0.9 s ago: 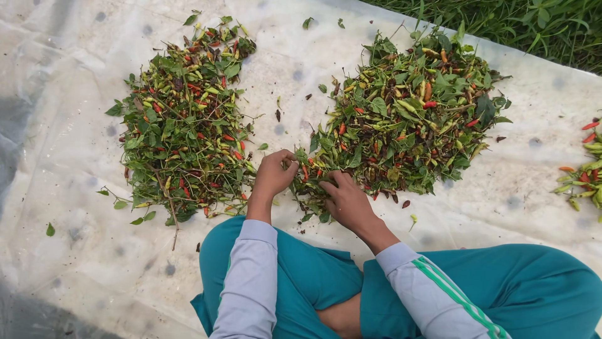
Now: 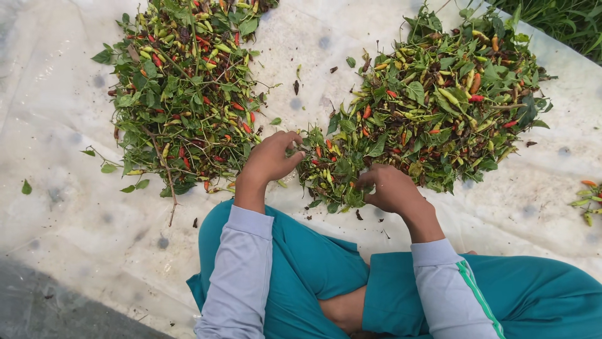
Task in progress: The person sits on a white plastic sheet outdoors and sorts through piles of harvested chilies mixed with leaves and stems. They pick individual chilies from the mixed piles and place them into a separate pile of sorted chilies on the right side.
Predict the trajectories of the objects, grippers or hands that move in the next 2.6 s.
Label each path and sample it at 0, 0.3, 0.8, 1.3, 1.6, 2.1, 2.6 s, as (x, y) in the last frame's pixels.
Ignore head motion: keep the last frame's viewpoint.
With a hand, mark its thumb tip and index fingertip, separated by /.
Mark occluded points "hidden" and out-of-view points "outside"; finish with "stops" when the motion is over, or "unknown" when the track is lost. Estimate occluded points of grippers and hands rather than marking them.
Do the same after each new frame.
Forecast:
small pale green chili: hidden hidden hidden hidden (332, 146) (288, 124) (285, 121)
left hand: (301, 156)/(300, 147) (302, 157)/(302, 147) (303, 153)/(304, 143) (325, 119)/(326, 127) (324, 119)/(340, 133) (287, 103)/(294, 116) (282, 100)/(290, 111)
right hand: (367, 198)/(361, 189) (357, 172)/(359, 165) (352, 168)/(350, 165) (346, 169)/(345, 164) (337, 152)/(340, 140) (347, 158)/(342, 150) (357, 181)/(360, 181)

